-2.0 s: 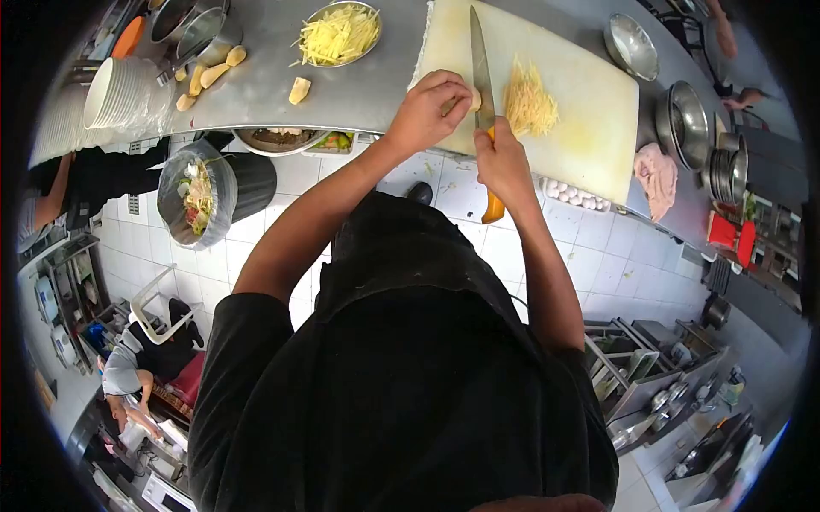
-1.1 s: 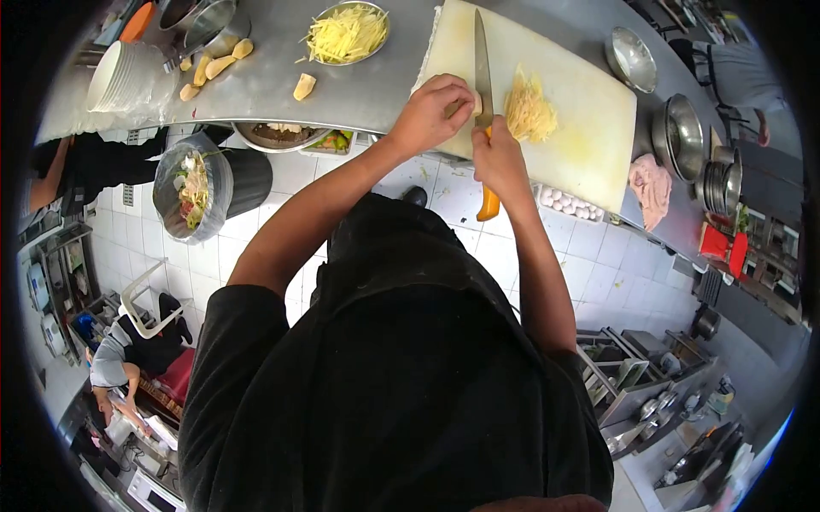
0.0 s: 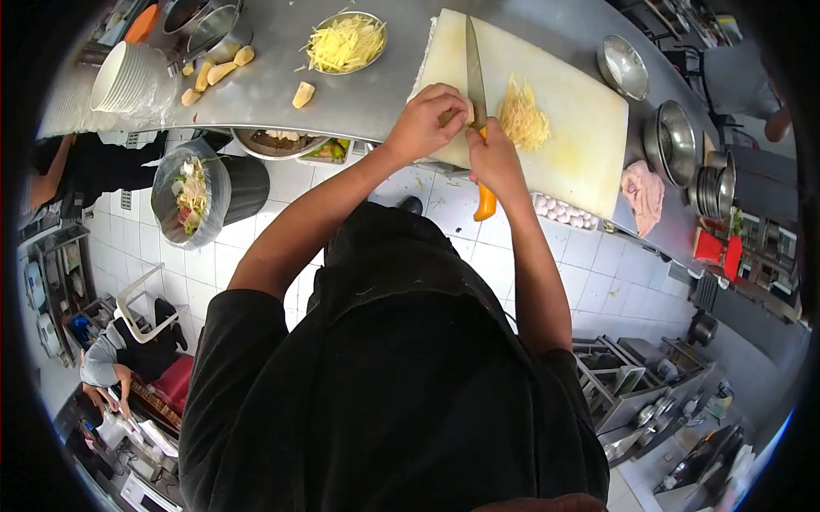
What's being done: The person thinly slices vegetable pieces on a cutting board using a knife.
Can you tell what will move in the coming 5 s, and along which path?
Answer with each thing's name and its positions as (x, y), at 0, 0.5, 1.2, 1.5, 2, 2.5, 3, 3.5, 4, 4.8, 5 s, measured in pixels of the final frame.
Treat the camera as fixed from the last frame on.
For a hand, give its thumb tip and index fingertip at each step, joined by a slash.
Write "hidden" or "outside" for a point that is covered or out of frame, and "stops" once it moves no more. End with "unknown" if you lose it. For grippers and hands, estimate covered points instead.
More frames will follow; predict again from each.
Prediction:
long knife with orange handle: (478, 113) (486, 132) (483, 115) (485, 121) (483, 121) (481, 113) (483, 121) (481, 118) (471, 109) (482, 120) (481, 121)
right hand: (472, 132)/(477, 135) (478, 154)/(485, 155) (475, 130)/(479, 133) (479, 139)/(482, 143) (474, 138)/(480, 144) (474, 128)/(477, 133) (476, 136)/(480, 144) (473, 133)/(475, 139) (461, 127)/(469, 132) (474, 137)/(479, 146) (474, 138)/(480, 149)

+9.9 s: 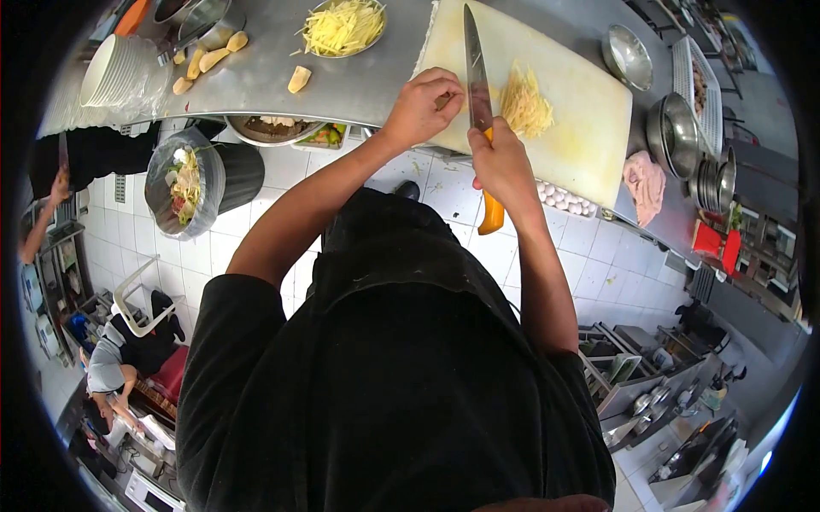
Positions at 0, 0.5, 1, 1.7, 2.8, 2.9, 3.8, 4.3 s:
long knife with orange handle: (480, 113) (479, 110) (479, 119) (482, 115) (467, 104) (467, 103) (470, 97) (482, 110)
right hand: (472, 129)/(480, 139) (471, 125)/(478, 134) (470, 134)/(475, 143) (476, 131)/(481, 138) (461, 119)/(468, 122) (461, 120)/(468, 121) (462, 112)/(468, 116) (472, 128)/(481, 133)

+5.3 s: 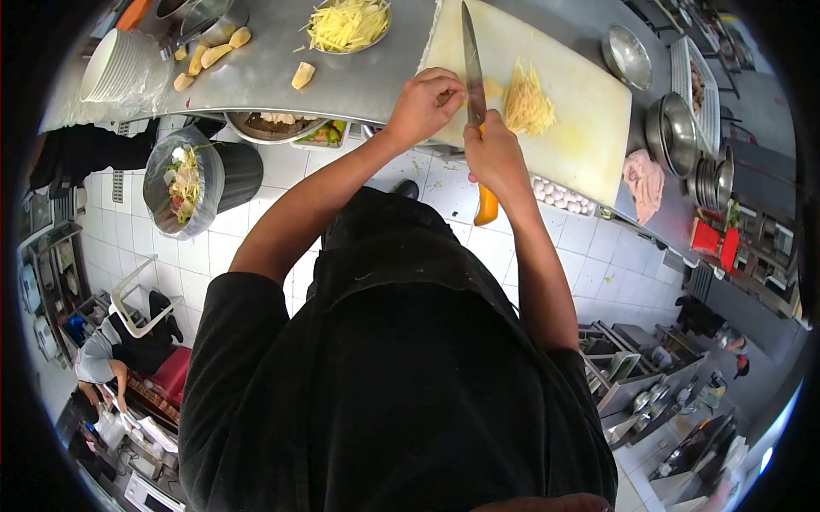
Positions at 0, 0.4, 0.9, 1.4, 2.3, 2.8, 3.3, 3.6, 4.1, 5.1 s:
long knife with orange handle: (477, 109) (468, 97) (486, 104) (479, 114) (477, 115) (468, 96) (480, 110) (477, 113) (473, 111) (491, 96)
right hand: (472, 127)/(478, 133) (461, 113)/(468, 116) (479, 119)/(486, 122) (475, 132)/(481, 138) (474, 132)/(481, 138) (462, 109)/(470, 110) (477, 126)/(482, 134) (473, 129)/(480, 137) (470, 127)/(478, 131) (480, 115)/(484, 121)

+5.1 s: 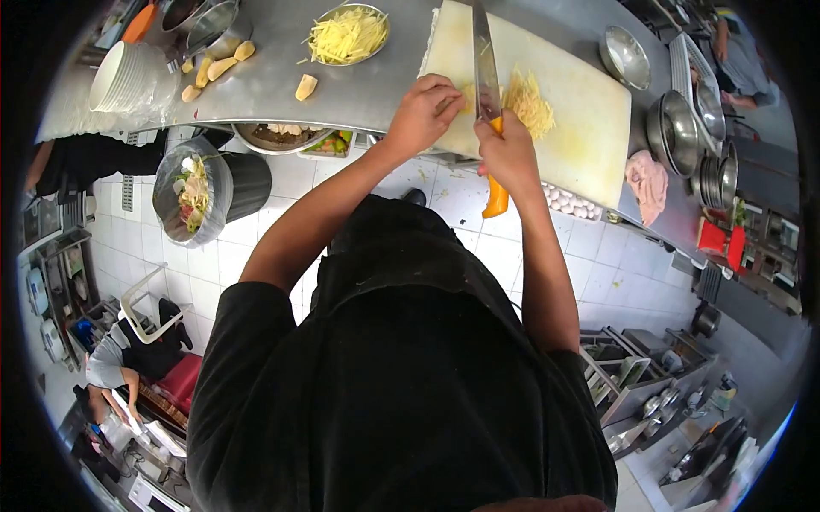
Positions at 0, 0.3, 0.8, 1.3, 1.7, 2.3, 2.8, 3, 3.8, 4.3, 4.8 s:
long knife with orange handle: (488, 102) (498, 102) (495, 99) (522, 114) (541, 133) (529, 159) (517, 181) (509, 188) (517, 179) (505, 178) (507, 181)
peeled ginger piece: (461, 99) (465, 99) (473, 94) (468, 103) (466, 98) (483, 98) (488, 99) (484, 98) (466, 95) (454, 93) (478, 100)
left hand: (462, 105)/(457, 96) (463, 115)/(463, 98) (473, 110)/(496, 101) (456, 105)/(459, 99) (466, 97)/(467, 82) (480, 114)/(489, 82) (493, 109)/(497, 87) (489, 96)/(482, 90) (493, 87)/(481, 88) (445, 77)/(439, 84) (476, 107)/(482, 93)
right hand: (478, 122)/(483, 128) (488, 127)/(496, 123) (499, 148)/(515, 128) (519, 156)/(535, 140) (532, 171)/(544, 155) (521, 196)/(528, 179) (510, 218)/(515, 203) (503, 229)/(507, 216) (506, 217)/(513, 203) (499, 215)/(504, 200) (500, 216)/(506, 202)

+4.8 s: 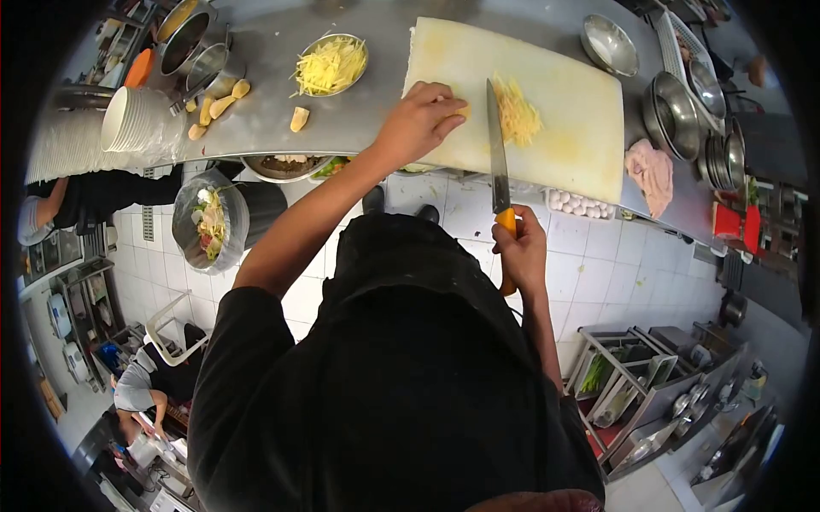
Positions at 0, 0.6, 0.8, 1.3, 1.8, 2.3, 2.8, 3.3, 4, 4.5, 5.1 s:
long knife with orange handle: (500, 189) (493, 166) (494, 165) (494, 150) (479, 135) (478, 111) (475, 110) (476, 113) (481, 150) (473, 113) (469, 129)
right hand: (496, 226)/(502, 211) (491, 200)/(498, 186) (489, 202)/(498, 186) (492, 184)/(503, 166) (476, 164)/(493, 124) (478, 138)/(492, 99) (473, 135)/(488, 96) (472, 135)/(489, 95) (480, 184)/(497, 136) (470, 140)/(487, 99) (463, 158)/(482, 115)

